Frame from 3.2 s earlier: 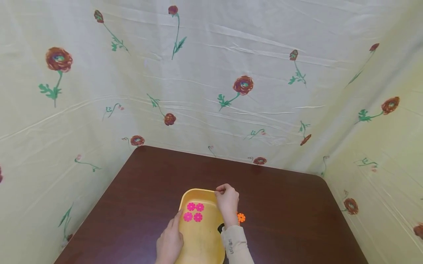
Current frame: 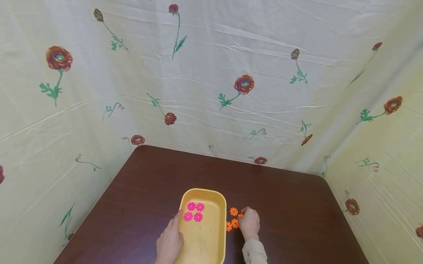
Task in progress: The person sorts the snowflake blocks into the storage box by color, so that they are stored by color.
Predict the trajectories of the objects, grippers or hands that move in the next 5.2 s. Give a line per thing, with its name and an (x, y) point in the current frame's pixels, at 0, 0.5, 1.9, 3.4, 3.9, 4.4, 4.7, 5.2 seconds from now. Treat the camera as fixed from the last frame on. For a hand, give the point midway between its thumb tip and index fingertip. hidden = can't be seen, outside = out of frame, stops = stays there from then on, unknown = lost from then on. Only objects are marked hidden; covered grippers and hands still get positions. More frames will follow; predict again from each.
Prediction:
orange snowflake block: (241, 216) (240, 217) (220, 196) (188, 217) (185, 225) (184, 228) stops
right hand: (233, 215) (233, 213) (215, 190) (185, 210) (180, 217) (180, 221) stops

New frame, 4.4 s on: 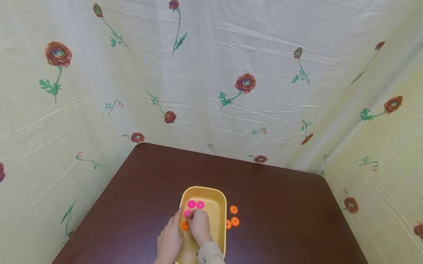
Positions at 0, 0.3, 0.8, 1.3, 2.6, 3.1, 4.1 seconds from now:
right hand: (181, 219) (182, 219) (183, 218) (184, 212) (220, 188) (229, 196) (228, 216)

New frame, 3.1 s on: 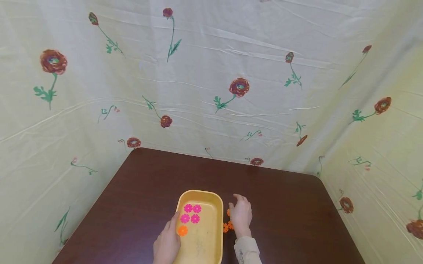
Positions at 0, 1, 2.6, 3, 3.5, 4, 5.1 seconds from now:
orange snowflake block: (231, 225) (230, 223) hidden (228, 209) (214, 205) (201, 212) (193, 229)
right hand: (225, 198) (225, 218) unknown

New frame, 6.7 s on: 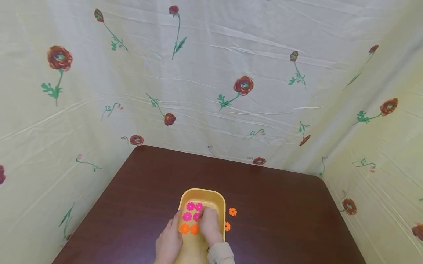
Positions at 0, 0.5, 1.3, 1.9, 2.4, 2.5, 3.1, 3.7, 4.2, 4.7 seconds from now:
right hand: (194, 217) (203, 202) (224, 195) (223, 205) (223, 209) (224, 209) stops

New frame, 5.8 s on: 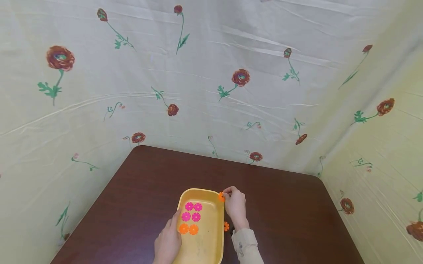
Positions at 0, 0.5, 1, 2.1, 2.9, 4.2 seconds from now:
orange snowflake block: (221, 197) (214, 195) (205, 205) (194, 229) (193, 237) (193, 236)
left hand: (173, 219) (181, 217) stops
right hand: (217, 193) (209, 191) (200, 201) (189, 222) (187, 231) (196, 210)

